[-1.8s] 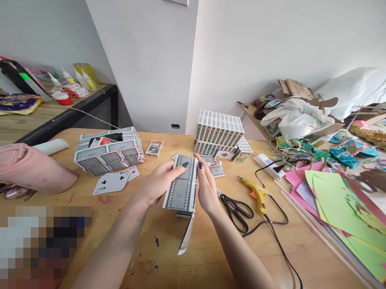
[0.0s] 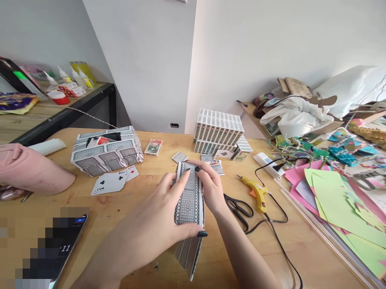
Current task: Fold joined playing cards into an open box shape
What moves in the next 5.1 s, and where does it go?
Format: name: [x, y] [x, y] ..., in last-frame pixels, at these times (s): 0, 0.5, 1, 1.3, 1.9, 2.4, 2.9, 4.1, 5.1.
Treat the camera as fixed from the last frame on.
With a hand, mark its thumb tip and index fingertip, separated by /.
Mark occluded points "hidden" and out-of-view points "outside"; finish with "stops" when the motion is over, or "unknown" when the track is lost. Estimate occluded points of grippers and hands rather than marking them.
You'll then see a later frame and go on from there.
open box of joined playing cards: [189, 210] [196, 214] [199, 218] [190, 213] [190, 221] [192, 210] [181, 195] [183, 209] [184, 206]
left hand: [198, 225]/[190, 172] [207, 225]/[195, 171] [209, 230]/[200, 175] [197, 193]/[189, 159] [193, 178]/[192, 155] [182, 168]/[185, 160] [171, 162]/[176, 155] [172, 180]/[182, 163] [173, 174]/[180, 163]
right hand: [198, 170]/[186, 163] [197, 167]/[193, 169] [201, 165]/[200, 175] [196, 166]/[190, 166] [198, 166]/[193, 176] [208, 168]/[198, 157] [198, 201]/[193, 165] [189, 176]/[183, 172] [189, 170]/[192, 178]

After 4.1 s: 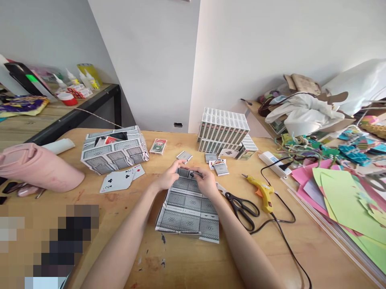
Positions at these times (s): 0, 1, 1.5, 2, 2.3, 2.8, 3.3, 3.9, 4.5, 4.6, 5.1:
left hand: [178, 178]/[187, 162] [178, 173]/[186, 162] [176, 174]/[186, 167] [178, 174]/[188, 170] [179, 175]/[188, 171] [180, 172]/[188, 169] [179, 171]/[189, 168] [172, 166]/[183, 161] [173, 180]/[183, 164] [174, 177]/[183, 166] [171, 179]/[178, 170]
right hand: [194, 175]/[188, 171] [194, 169]/[197, 177] [196, 168]/[195, 174] [193, 177]/[194, 166] [192, 178]/[191, 169] [192, 176]/[192, 171] [192, 175]/[190, 173] [191, 175]/[192, 166] [188, 178]/[189, 174] [188, 178]/[190, 171] [207, 186]/[206, 176]

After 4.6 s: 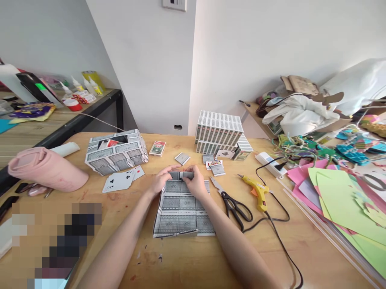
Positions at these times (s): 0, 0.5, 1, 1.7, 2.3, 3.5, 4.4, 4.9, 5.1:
open box of joined playing cards: [182, 207] [181, 206] [181, 212] [184, 219] [166, 196] [177, 193] [178, 201] [171, 222] [171, 222]
whole grey-backed playing card: hidden hidden hidden hidden hidden hidden hidden [162, 171] [177, 177]
left hand: [171, 177]/[181, 167] [168, 179]/[175, 171] [173, 179]/[180, 178] [178, 181]/[185, 178] [148, 176]/[153, 175] [162, 178]/[169, 171] [134, 180]/[131, 179] [157, 163]/[155, 172] [175, 166]/[172, 175]
right hand: [185, 178]/[187, 171] [203, 186]/[203, 176] [189, 185]/[180, 177] [190, 192]/[181, 181] [202, 178]/[194, 169] [197, 176]/[194, 174] [198, 184]/[193, 178] [193, 177]/[188, 181] [190, 178]/[188, 178]

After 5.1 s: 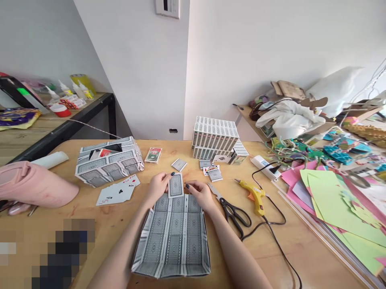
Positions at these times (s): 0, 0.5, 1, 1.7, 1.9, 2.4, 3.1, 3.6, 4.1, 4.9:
whole grey-backed playing card: [176, 185] [172, 169] [170, 174] [169, 169] [171, 171] [172, 175] [172, 181] stops
grey-backed half card piece: [215, 175] [214, 173] [190, 174] [186, 179] stops
left hand: [173, 174]/[170, 183] [166, 172]/[166, 169] [167, 171]/[166, 168] [169, 171]/[166, 166] [170, 173]/[169, 167] [171, 178]/[172, 176] [174, 180]/[176, 179] stops
right hand: [189, 186]/[186, 186] [212, 174]/[218, 168] [187, 179]/[193, 169] [180, 185]/[182, 170] [180, 185]/[181, 170] [181, 186]/[182, 171] [183, 189]/[181, 174] stops

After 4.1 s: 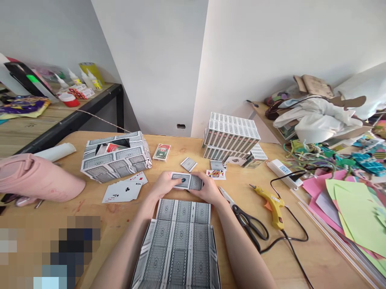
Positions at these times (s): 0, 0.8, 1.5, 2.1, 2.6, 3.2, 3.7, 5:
whole grey-backed playing card: [182, 181] [181, 181] [183, 181] [184, 180] [185, 180] [185, 183] [185, 182] [198, 173]
grey-backed half card piece: [195, 182] [196, 184] [194, 183] [194, 183] [194, 182] [194, 183] [194, 183] [204, 177]
left hand: [186, 181]/[186, 178] [184, 180]/[184, 181] [185, 179]/[186, 181] [186, 178]/[183, 182] [187, 179]/[186, 180] [189, 184]/[187, 180] [188, 180]/[188, 179] [185, 170]/[183, 158]

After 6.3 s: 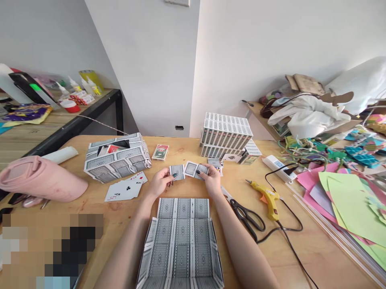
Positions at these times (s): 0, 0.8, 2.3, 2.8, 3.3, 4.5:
open box of joined playing cards: [182, 244] [182, 244] [181, 245] [184, 239] [174, 229] [175, 229]
whole grey-backed playing card: [194, 169] [195, 170] [169, 175] [161, 184] [175, 177] [187, 189]
grey-backed half card piece: [202, 171] [205, 171] [195, 178] stops
grey-backed half card piece: [177, 172] [178, 171] [180, 179] stops
left hand: [175, 177]/[173, 178] [179, 174]/[178, 165] [167, 171]/[166, 164] [153, 183]/[151, 179] [165, 179]/[166, 175] [181, 191]/[185, 192]
right hand: [199, 171]/[201, 166] [203, 171]/[202, 164] [188, 210]/[187, 205] [200, 211]/[185, 193] [199, 203]/[205, 198] [202, 190]/[199, 192]

